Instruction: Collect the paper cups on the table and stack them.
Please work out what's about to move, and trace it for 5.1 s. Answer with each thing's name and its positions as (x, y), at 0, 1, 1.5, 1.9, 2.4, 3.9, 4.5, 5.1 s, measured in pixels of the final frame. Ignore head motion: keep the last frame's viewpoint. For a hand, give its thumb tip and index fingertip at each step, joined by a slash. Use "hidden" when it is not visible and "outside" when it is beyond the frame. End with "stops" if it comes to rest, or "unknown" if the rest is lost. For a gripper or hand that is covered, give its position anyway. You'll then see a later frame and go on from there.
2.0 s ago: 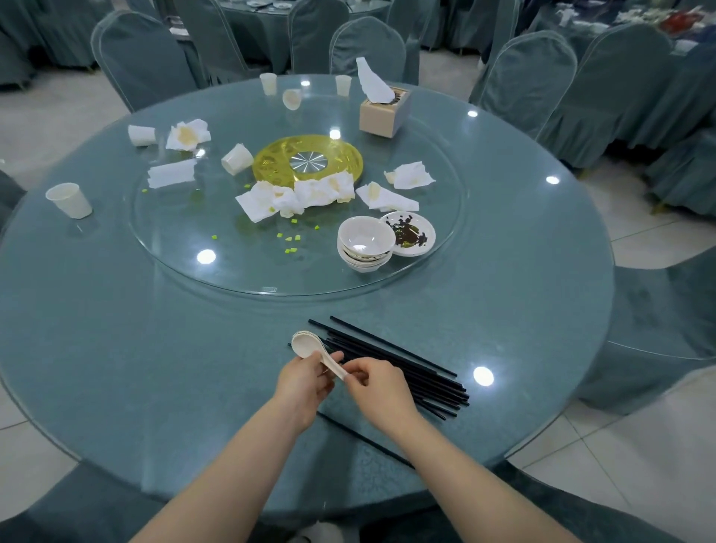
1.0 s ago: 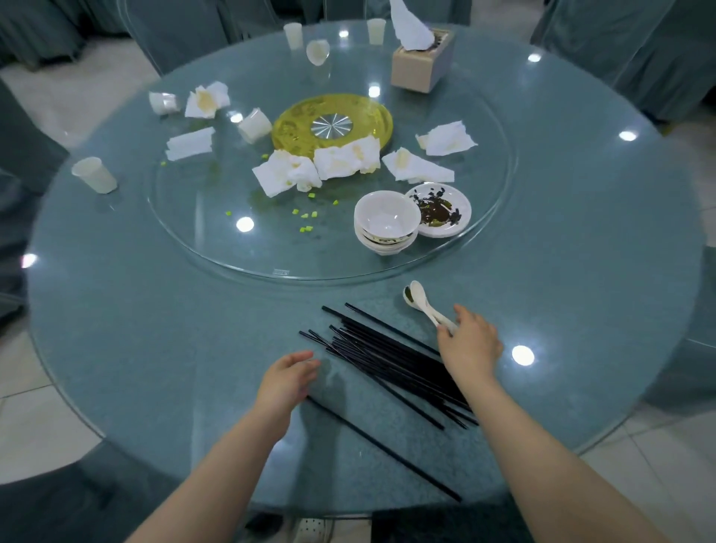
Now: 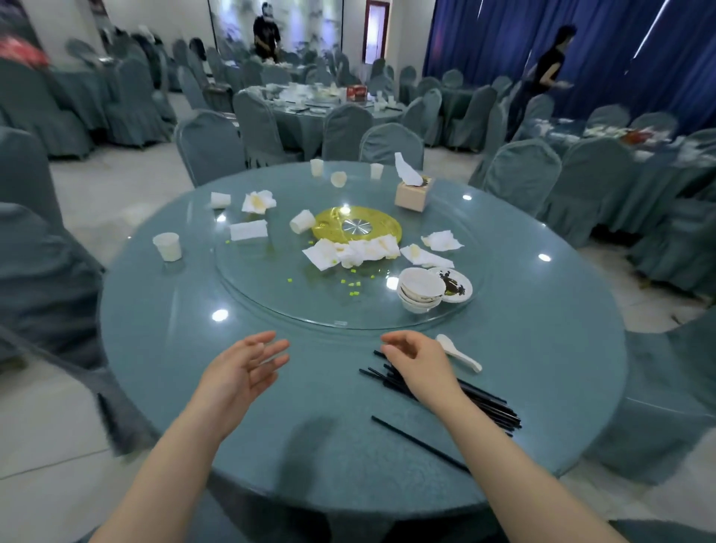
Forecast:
white paper cup: (168, 246) (168, 246) (168, 246) (168, 246) (168, 246) (252, 190) (319, 209) (287, 212)
white paper cup: (302, 222) (302, 222) (302, 222) (302, 222) (302, 222) (302, 222) (302, 222) (280, 223)

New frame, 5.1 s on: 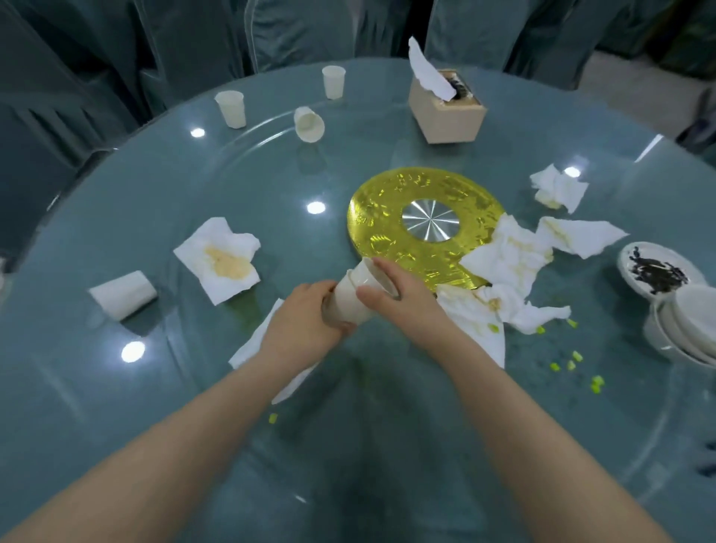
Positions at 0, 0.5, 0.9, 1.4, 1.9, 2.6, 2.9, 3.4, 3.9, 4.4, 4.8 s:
white paper cup: (369, 282) (148, 360) hidden hidden hidden outside outside outside (4, 126) (16, 96) (54, 71)
white paper cup: (346, 303) (77, 394) hidden hidden hidden outside outside outside outside outside (28, 61)
white paper cup: (123, 294) (123, 294) (123, 294) (123, 294) (123, 294) (123, 294) (123, 294) (127, 289) (93, 226) (11, 90) (65, 69)
left hand: (355, 324)/(347, 294) (76, 453)/(76, 365) unknown
right hand: (356, 288)/(368, 261) (141, 351)/(139, 318) outside unknown

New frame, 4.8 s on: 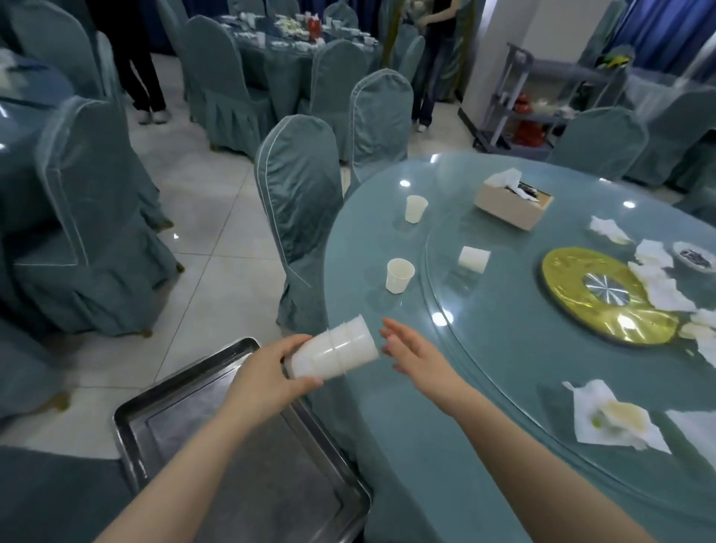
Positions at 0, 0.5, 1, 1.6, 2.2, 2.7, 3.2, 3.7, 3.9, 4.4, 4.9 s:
white paper cup: (335, 352) (331, 285) (359, 283) (383, 277) (324, 280) (101, 454) hidden hidden hidden outside outside
white paper cup: (311, 359) (313, 292) (345, 290) (370, 283) (311, 295) (62, 501) hidden hidden hidden outside outside
white paper cup: (357, 341) (343, 280) (368, 281) (389, 277) (329, 276) (139, 412) outside hidden hidden outside outside
white paper cup: (398, 275) (396, 272) (385, 271) (398, 272) (337, 269) (157, 390) outside hidden hidden outside outside
white paper cup: (474, 260) (474, 260) (474, 260) (474, 260) (390, 261) (186, 361) outside hidden hidden outside outside
left hand: (319, 384)/(319, 341) (321, 310)/(315, 280) (353, 305)/(346, 283) (378, 295)/(368, 274) (321, 312)/(311, 286) (93, 528)/(67, 463) unknown
right hand: (385, 340)/(381, 321) (385, 277)/(406, 246) (391, 264)/(385, 252) (475, 264)/(489, 267) (397, 260)/(395, 262) (180, 365)/(166, 327) unknown

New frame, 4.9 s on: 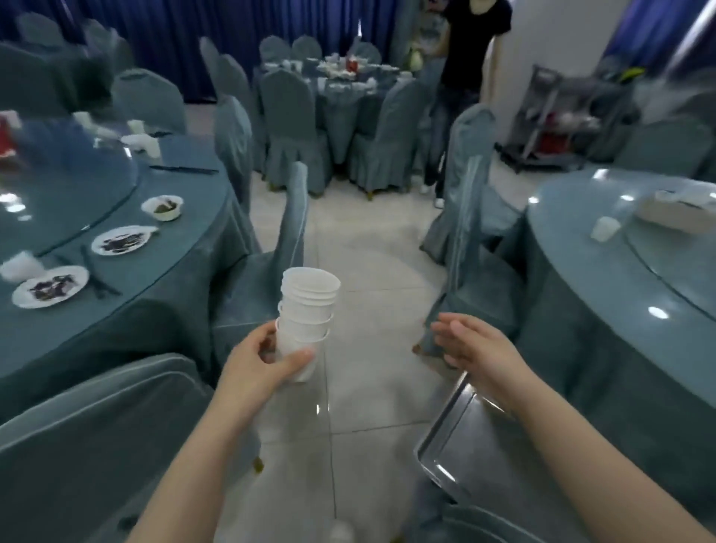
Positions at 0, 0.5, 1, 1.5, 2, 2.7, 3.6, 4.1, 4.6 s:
white paper cup: (305, 315) (383, 180) (443, 142) (508, 138) (525, 153) (481, 105) (450, 89) (461, 76) (502, 75)
white paper cup: (300, 343) (378, 199) (435, 159) (498, 151) (514, 162) (475, 116) (443, 94) (456, 82) (497, 80)
white paper cup: (308, 301) (386, 167) (447, 132) (514, 131) (532, 147) (486, 99) (455, 86) (465, 73) (505, 73)
white paper cup: (310, 291) (390, 157) (451, 124) (518, 124) (537, 142) (490, 93) (459, 83) (468, 71) (508, 71)
white paper cup: (311, 281) (392, 148) (455, 117) (523, 119) (542, 138) (494, 89) (461, 81) (470, 70) (509, 70)
white paper cup: (605, 230) (605, 230) (605, 230) (605, 230) (592, 229) (515, 122) (463, 75) (472, 71) (512, 71)
left hand: (312, 351)/(296, 319) (386, 189)/(378, 182) (440, 150)/(443, 141) (506, 142)/(506, 137) (521, 156)/(521, 149) (476, 110)/(481, 101) (445, 93)/(447, 85) (457, 78)/(460, 77) (496, 78)/(501, 74)
right hand: (450, 322)/(438, 319) (485, 223)/(480, 219) (515, 208)/(516, 206) (572, 207)/(581, 204) (585, 227)/(590, 221) (512, 120)/(527, 110) (462, 76)/(462, 69) (472, 71)/(475, 69) (504, 76)/(513, 72)

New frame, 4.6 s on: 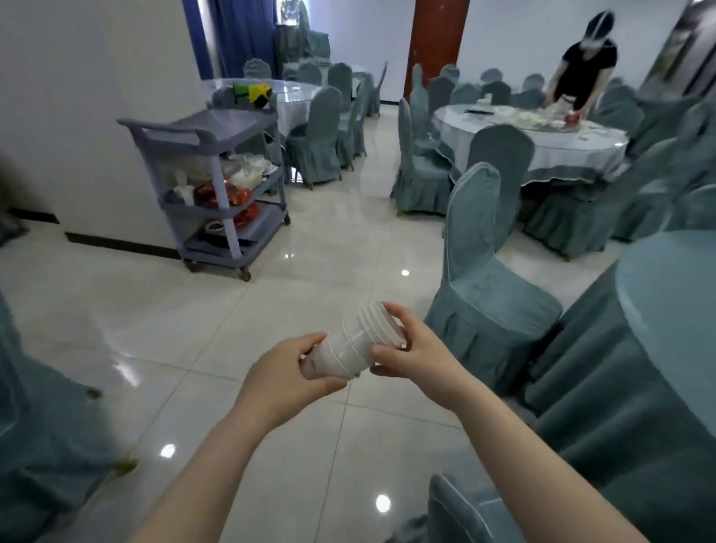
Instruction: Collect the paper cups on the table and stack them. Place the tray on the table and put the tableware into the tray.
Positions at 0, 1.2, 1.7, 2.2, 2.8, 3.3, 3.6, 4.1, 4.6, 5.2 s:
white paper cup: (348, 349) (552, 212) (641, 206) (701, 229) outside outside outside outside outside hidden
white paper cup: (326, 360) (537, 219) (624, 213) (684, 236) outside outside outside outside outside hidden
white paper cup: (362, 338) (562, 204) (649, 198) (711, 220) outside outside outside outside outside hidden
white paper cup: (374, 330) (570, 199) (657, 194) outside outside outside outside outside outside hidden
white paper cup: (381, 326) (574, 195) (663, 190) outside outside outside outside outside outside hidden
white paper cup: (390, 321) (581, 197) (669, 190) outside outside outside outside outside outside hidden
left hand: (348, 383)/(337, 345) (509, 205)/(517, 198) (587, 182)/(594, 179) (643, 196)/(653, 193) (688, 251)/(697, 233) (669, 266)/(678, 248) (671, 258)/(680, 247) (699, 212)/(711, 206) (651, 196)/(671, 189) (654, 265)/(689, 261)
right hand: (367, 350)/(373, 308) (550, 204)/(568, 205) (636, 200)/(656, 198) (694, 222)/outside outside outside outside outside (673, 235)/(681, 228) (617, 289)/(637, 280)

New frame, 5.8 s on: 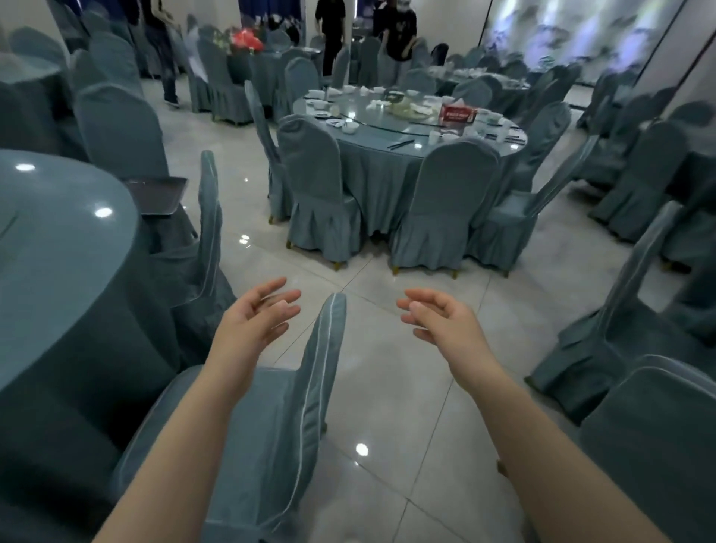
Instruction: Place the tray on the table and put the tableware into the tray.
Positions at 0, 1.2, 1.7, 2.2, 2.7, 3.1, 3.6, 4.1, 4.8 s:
rectangular steel tray: (154, 196) (154, 196) (154, 196) (154, 196) (154, 196) (126, 184) (130, 200) (131, 201) (128, 133)
left hand: (294, 304)/(286, 278) (287, 81)/(288, 73) (223, 89)/(222, 83) (161, 112)/(158, 110) (136, 149)/(134, 149) (149, 181)/(143, 187) (154, 205)/(144, 211) (140, 213)/(127, 219) (122, 156)/(101, 151)
right hand: (411, 303)/(407, 292) (333, 76)/(328, 71) (266, 76)/(262, 72) (189, 94)/(185, 94) (163, 137)/(161, 139) (170, 169)/(167, 173) (181, 180)/(176, 180) (161, 183)/(150, 177) (148, 114)/(134, 110)

